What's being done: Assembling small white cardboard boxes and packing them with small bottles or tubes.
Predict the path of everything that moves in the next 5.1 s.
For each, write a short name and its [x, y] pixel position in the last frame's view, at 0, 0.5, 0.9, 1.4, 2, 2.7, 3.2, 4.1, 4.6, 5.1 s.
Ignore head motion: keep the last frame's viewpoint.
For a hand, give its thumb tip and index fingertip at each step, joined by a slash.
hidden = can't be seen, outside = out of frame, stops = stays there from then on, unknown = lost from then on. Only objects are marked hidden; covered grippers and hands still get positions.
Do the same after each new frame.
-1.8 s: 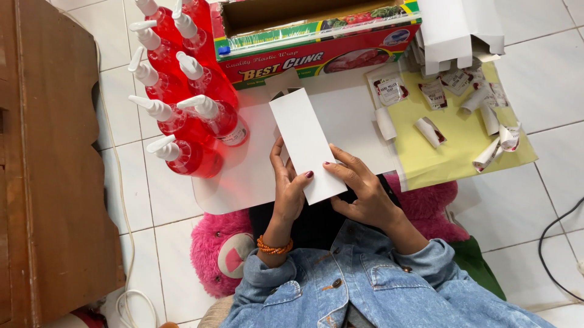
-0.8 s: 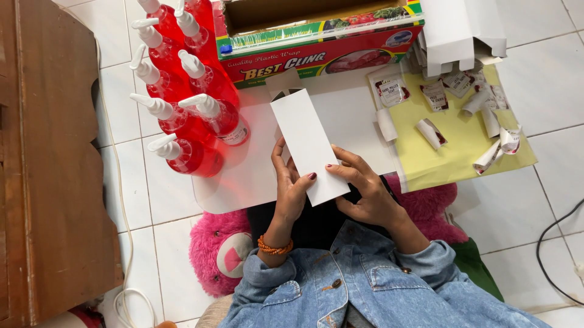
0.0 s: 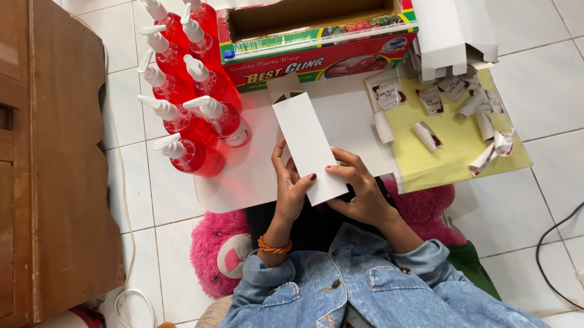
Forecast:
small white cardboard box: [308, 146] [306, 147] [305, 146] [304, 148] [315, 131] [313, 120] [312, 119] [318, 123] [317, 121] [309, 127]
left hand: [312, 175]/[283, 139] [310, 175]/[281, 140] [309, 174]/[281, 141] [308, 176]/[279, 143] [323, 175]/[284, 118] [320, 157]/[285, 106] [323, 154]/[285, 107] [321, 156]/[271, 103] [319, 129]/[310, 103] [286, 140]/[273, 114]
right hand: [323, 197]/[325, 169] [322, 197]/[324, 170] [325, 195]/[324, 168] [325, 209]/[324, 167] [326, 166]/[338, 103] [313, 154]/[315, 129] [312, 153]/[312, 124] [316, 156]/[312, 141] [319, 158]/[325, 155] [311, 156]/[313, 147]

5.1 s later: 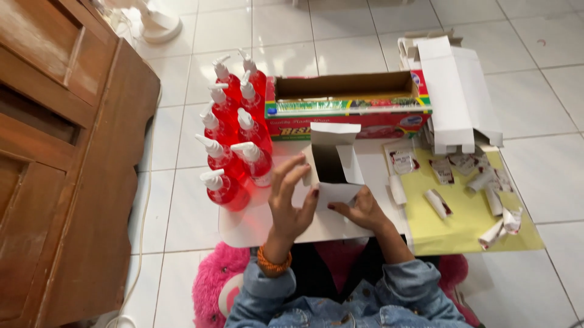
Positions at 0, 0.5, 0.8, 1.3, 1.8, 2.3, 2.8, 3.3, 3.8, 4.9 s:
left hand: [316, 188]/[308, 165] [301, 184]/[299, 164] [303, 164]/[324, 141] [307, 191]/[311, 141] [332, 194]/[334, 163] [333, 193]/[310, 142] [335, 192]/[323, 145] [334, 197]/[330, 155] [337, 203]/[338, 171] [318, 171]/[316, 128]
right hand: [331, 205]/[333, 198] [331, 206]/[332, 201] [331, 207]/[331, 191] [332, 207]/[335, 190] [355, 201]/[359, 160] [352, 198]/[348, 158] [355, 200]/[360, 156] [370, 201]/[383, 148] [324, 200]/[338, 137] [355, 176]/[343, 140]

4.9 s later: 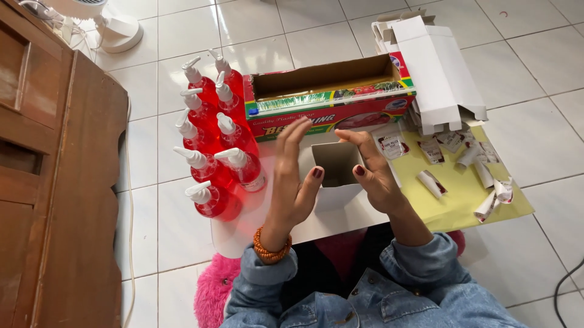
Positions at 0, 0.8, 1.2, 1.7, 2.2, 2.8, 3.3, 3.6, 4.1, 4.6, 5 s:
small white cardboard box: [336, 175] [336, 179] [337, 176] [335, 174] [331, 167] [325, 174] stops
labeled red pump bottle: [246, 170] [246, 170] [246, 170] [246, 170] [246, 170] [246, 170] [246, 170] [242, 169] [246, 173] [231, 172] [274, 195]
left hand: [320, 168]/[311, 121] [313, 198]/[303, 131] [322, 205]/[313, 139] [319, 199]/[317, 211] [316, 206]/[298, 164] [301, 203]/[293, 165] [234, 164]/[228, 144] [232, 167]/[236, 138] [244, 173]/[243, 157] [223, 176]/[209, 166] [266, 227]/[241, 204]
right hand: [357, 167]/[338, 131] [398, 182]/[333, 137] [372, 162]/[330, 138] [363, 170]/[336, 162] [364, 187]/[344, 187] [315, 212]/[322, 203] [318, 205]/[324, 207] [321, 206]/[332, 211] [315, 205]/[323, 206] [320, 203]/[326, 170] [318, 202]/[327, 170]

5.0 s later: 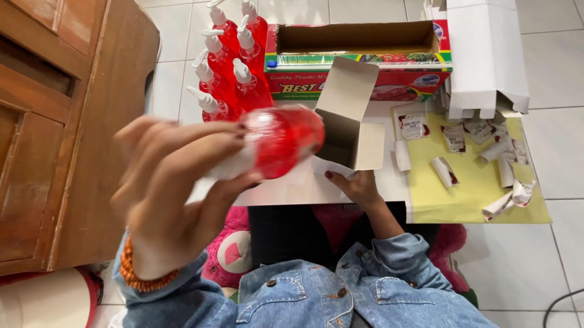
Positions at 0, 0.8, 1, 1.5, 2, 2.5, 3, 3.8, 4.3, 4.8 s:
labeled red pump bottle: [274, 142] [334, 144] [337, 145] [340, 147] [338, 154] [335, 148] [332, 142] stops
left hand: [259, 172]/[238, 144] [331, 135]/[331, 126] [342, 136]/[339, 123] [338, 141]/[334, 137] [332, 156]/[332, 142] [332, 141]/[328, 143] [344, 123]/[352, 105] [329, 177]/[315, 141] stops
right hand: [327, 173]/[343, 142] [326, 177]/[347, 139] [326, 176]/[347, 134] [326, 176]/[335, 147] [324, 176]/[337, 146] [327, 174]/[336, 144] [328, 179]/[336, 154] [336, 176]/[337, 159] [346, 176]/[350, 155] [338, 172]/[346, 146]

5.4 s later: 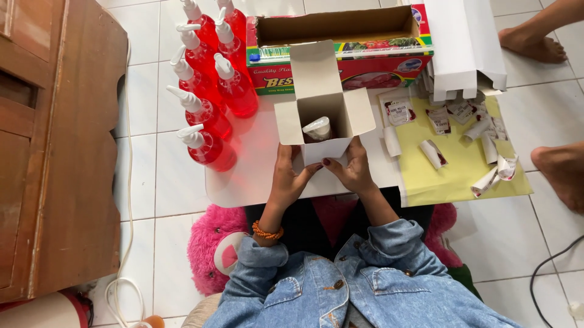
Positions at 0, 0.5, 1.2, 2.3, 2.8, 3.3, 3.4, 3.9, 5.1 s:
left hand: [318, 165]/[291, 130] [318, 164]/[289, 130] [319, 165]/[293, 131] [324, 164]/[300, 128] [323, 166]/[291, 117] [325, 167]/[288, 121] [330, 165]/[301, 119] [327, 155]/[312, 125] [314, 149]/[307, 130]
right hand: [328, 158]/[333, 135] [328, 159]/[341, 133] [534, 313]/[538, 287] unknown

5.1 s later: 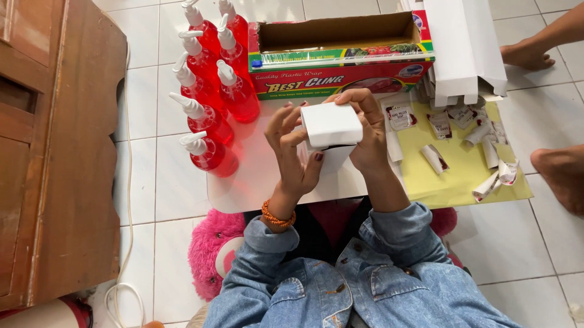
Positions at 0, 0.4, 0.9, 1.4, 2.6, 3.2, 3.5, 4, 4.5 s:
small white cardboard box: [330, 135] [332, 133] [330, 135] [330, 134] [331, 131] [326, 125] [323, 122] [321, 124] [302, 153]
left hand: [320, 152]/[312, 133] [311, 161]/[307, 120] [312, 147]/[317, 127] [313, 146]/[321, 123] [335, 149]/[346, 133] [333, 129]/[322, 116] [352, 137]/[342, 123] [361, 135]/[350, 99] [289, 165]/[269, 143]
right hand: [351, 112]/[340, 99] [370, 111]/[344, 104] [348, 139]/[334, 110] [349, 138]/[335, 110] [323, 159]/[335, 122] [311, 168]/[324, 126] [312, 170]/[325, 128] [310, 172]/[321, 128] [317, 170]/[334, 119]

